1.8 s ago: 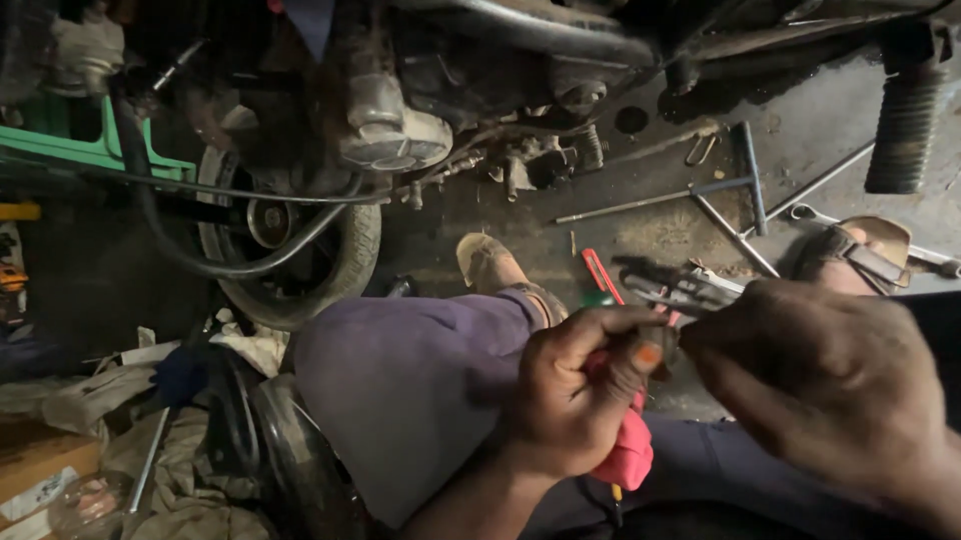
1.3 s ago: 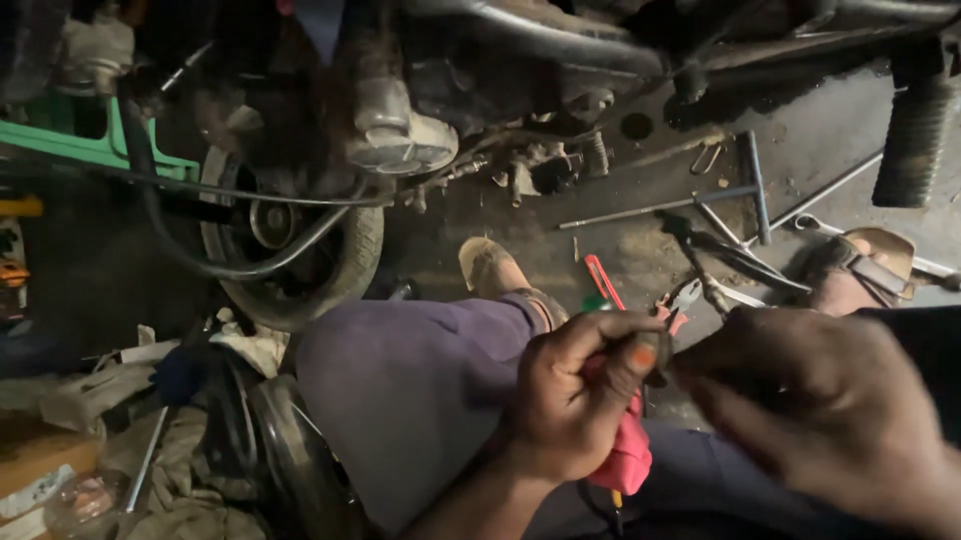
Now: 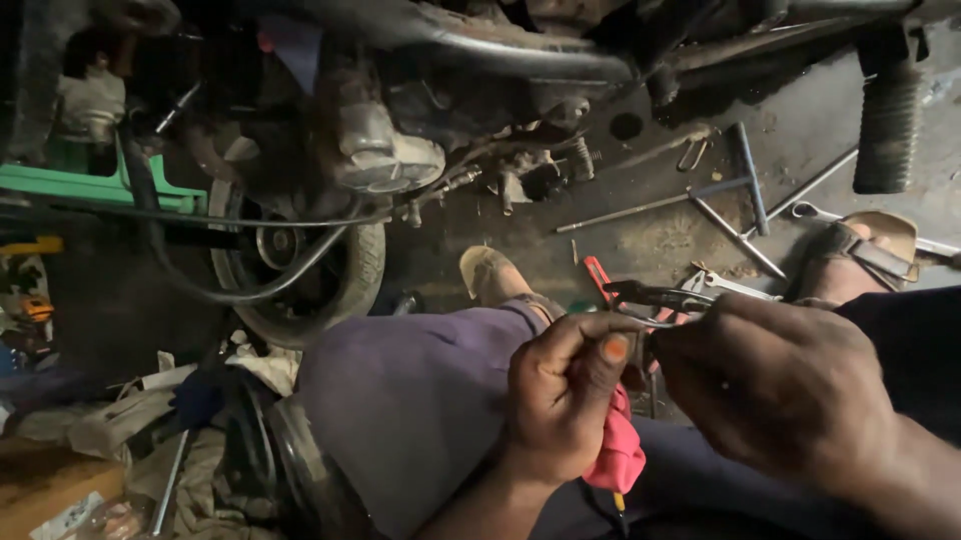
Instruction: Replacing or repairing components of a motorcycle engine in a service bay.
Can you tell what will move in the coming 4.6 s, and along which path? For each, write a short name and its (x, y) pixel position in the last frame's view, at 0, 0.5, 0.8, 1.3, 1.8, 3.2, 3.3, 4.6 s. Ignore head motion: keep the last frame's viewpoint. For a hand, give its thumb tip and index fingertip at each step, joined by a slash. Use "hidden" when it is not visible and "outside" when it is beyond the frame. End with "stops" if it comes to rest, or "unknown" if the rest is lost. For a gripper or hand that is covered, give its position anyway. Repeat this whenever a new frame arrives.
pink cloth: (617, 450) (616, 448) (615, 449) (616, 450) (612, 449) hidden hidden (658, 417)
green-handled screwdriver with yellow shaft: (619, 498) (611, 495) (576, 314) (573, 314) (572, 315) hidden hidden hidden
coiled black control cable: (668, 297) (716, 228) (664, 287) (714, 239) (678, 290) hidden hidden hidden
right hand: (670, 367)/(677, 347) (683, 364)/(680, 345) (686, 353)/(672, 330) (680, 391)/(665, 374) (669, 392)/(665, 377) (699, 345)/(682, 349) unknown

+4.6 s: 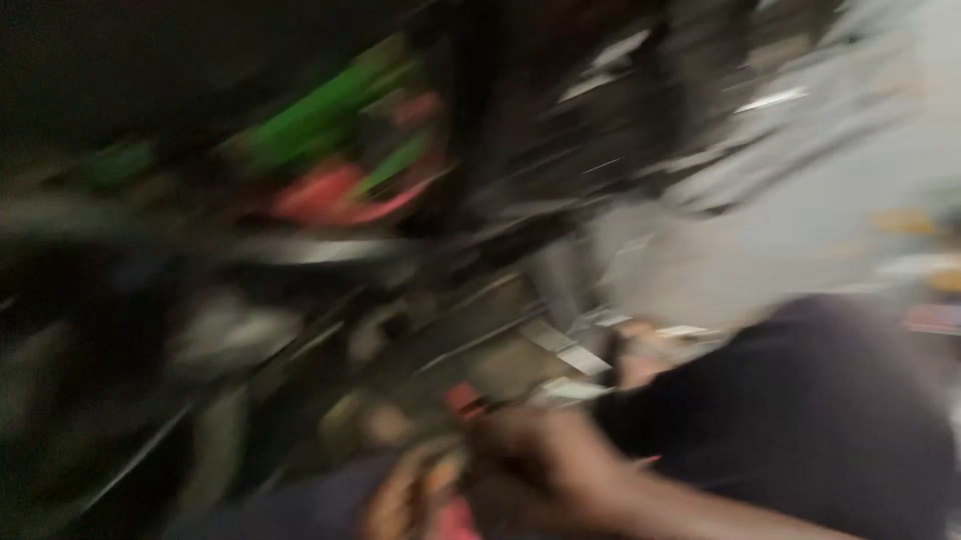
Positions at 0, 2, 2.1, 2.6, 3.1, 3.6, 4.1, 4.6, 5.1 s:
small cylindrical metal cup: hidden (372, 524) (380, 511) (403, 495) (426, 503) (421, 491) (425, 478) (430, 471) (429, 466)
pink cloth: (453, 517) (403, 520) (408, 517) outside outside outside outside stops
green-handled screwdriver with yellow shaft: hidden (349, 472) (359, 463) (372, 458) (383, 458) (376, 451) (389, 442) stops
coiled black control cable: hidden hidden (493, 419) (500, 355) (496, 385) (503, 356) (499, 374) (512, 346) (498, 369)
left hand: (474, 512)/(483, 496) (339, 530)/(375, 498) (343, 512)/(382, 490) (364, 481)/(400, 490) (389, 476)/(410, 489) (387, 461)/(412, 482) (402, 456)/(423, 462) (410, 470)/(425, 458) (405, 460)/(426, 461)

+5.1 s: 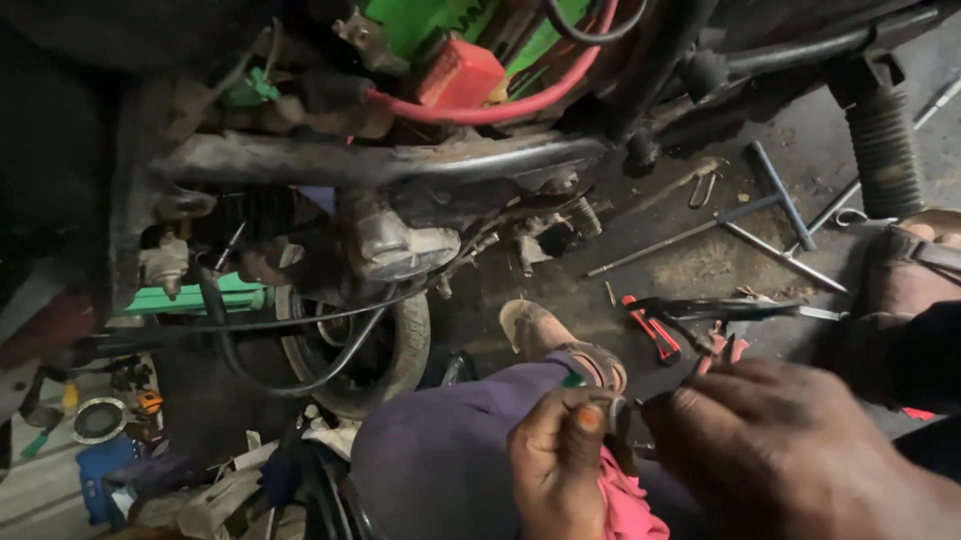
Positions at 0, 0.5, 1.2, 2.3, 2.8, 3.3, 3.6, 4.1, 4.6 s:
small cylindrical metal cup: (616, 417) (607, 416) (615, 414) (569, 441) (545, 454) (518, 468) (501, 477) (499, 484) (519, 464)
pink cloth: (628, 503) (621, 499) (627, 516) (589, 493) (566, 520) outside outside outside outside
green-handled screwdriver with yellow shaft: (574, 382) (568, 384) (574, 383) (543, 398) (514, 413) (483, 429) (463, 439) hidden hidden
coiled black control cable: (713, 312) (731, 280) (698, 289) hidden hidden (711, 315) (791, 295) (763, 297) (703, 270)
left hand: (588, 410)/(611, 406) (581, 403)/(606, 408) (591, 399)/(610, 413) (535, 447)/(572, 427) unknown
right hand: (685, 461)/(670, 421) (681, 462)/(672, 425) (658, 451)/(662, 426) unknown

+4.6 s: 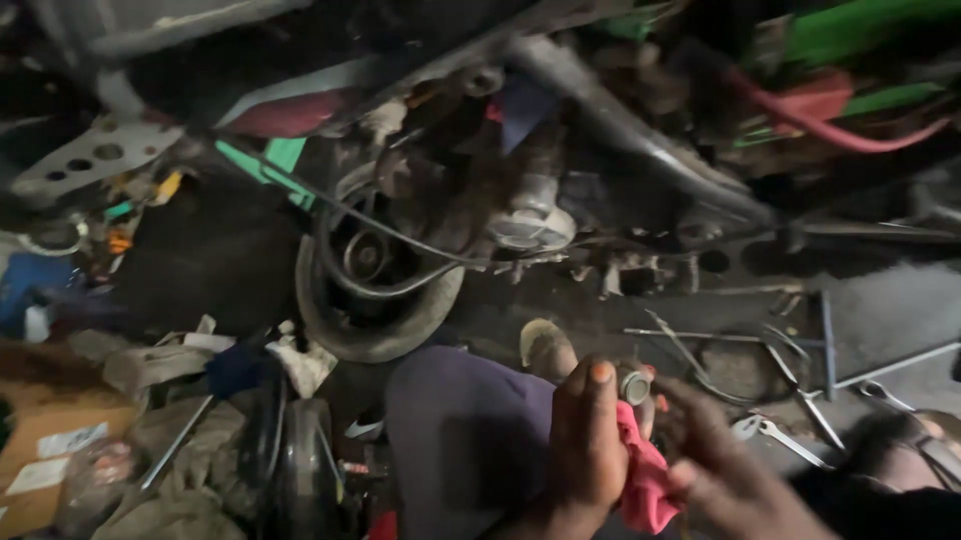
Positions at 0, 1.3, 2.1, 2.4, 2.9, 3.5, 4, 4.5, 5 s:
small cylindrical metal cup: (634, 387) (651, 395) (487, 365) (565, 350) (550, 340) (489, 311) (436, 309) (701, 397) (597, 351)
pink cloth: (646, 477) (665, 479) (560, 412) (615, 420) (612, 409) (592, 404) (582, 395) (744, 474) (669, 423)
green-handled screwdriver with yellow shaft: hidden hidden (535, 362) (596, 349) (795, 337) (706, 417) (733, 419) (754, 397) (747, 403)
left hand: (598, 367)/(642, 387) (633, 383)/(655, 379) (464, 353)/(502, 349) (526, 335)/(570, 336) (516, 332)/(562, 331) (471, 318)/(513, 307) (405, 317)/(439, 298) (665, 391)/(693, 385) (561, 351)/(606, 348)
right hand: (670, 459)/(655, 392) (689, 527)/(682, 519) (708, 402)/(717, 400) (635, 449)/(617, 424) (767, 393)/(748, 394) (680, 468)/(692, 470) (731, 487)/(714, 470) (737, 454)/(722, 449) (724, 464)/(708, 421)

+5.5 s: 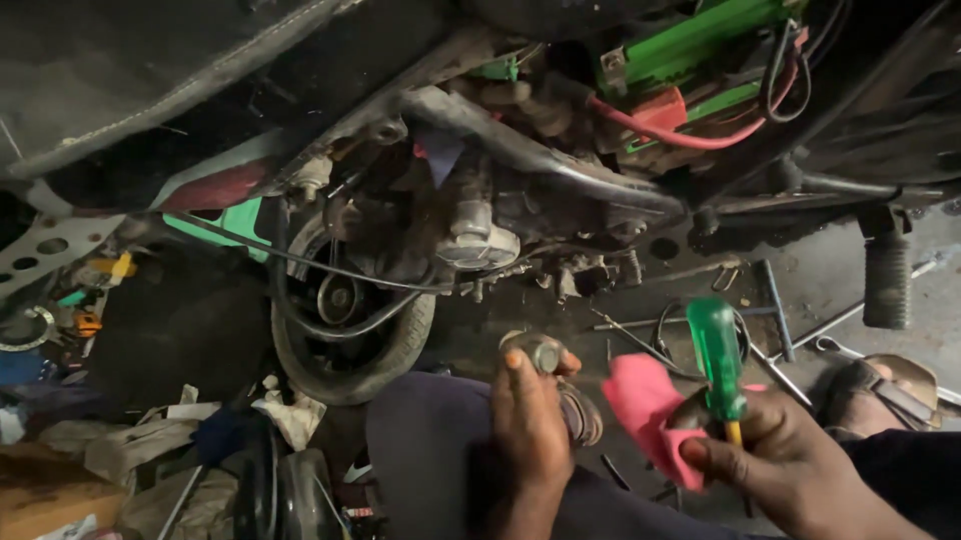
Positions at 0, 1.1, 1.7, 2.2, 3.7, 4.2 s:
small cylindrical metal cup: (545, 357) (637, 385) (645, 385) (650, 394) (567, 351) (579, 366)
pink cloth: (653, 413) (669, 441) (667, 443) (671, 436) (603, 409) (608, 423)
green-handled screwdriver with yellow shaft: (724, 390) (749, 402) (711, 385) (723, 394) hidden (682, 435)
left hand: (508, 358)/(553, 352) (615, 378)/(648, 401) (618, 376)/(648, 388) (626, 383)/(661, 390) (533, 346)/(574, 345) (545, 353)/(594, 362)
right hand: (696, 448)/(684, 436) (686, 426)/(686, 417) (679, 432)/(686, 427) (684, 427)/(688, 403) unknown

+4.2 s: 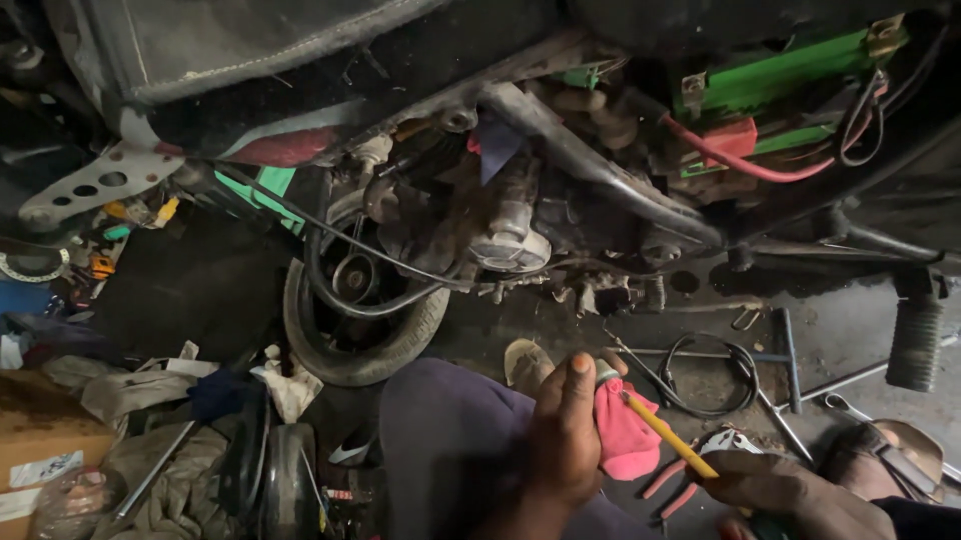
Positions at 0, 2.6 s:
small cylindrical metal cup: (604, 372) (541, 347)
pink cloth: (625, 430) (581, 399)
left hand: (573, 354)/(618, 370) (519, 338)/(549, 345)
right hand: (723, 505)/(731, 485) (771, 475)/(742, 463)

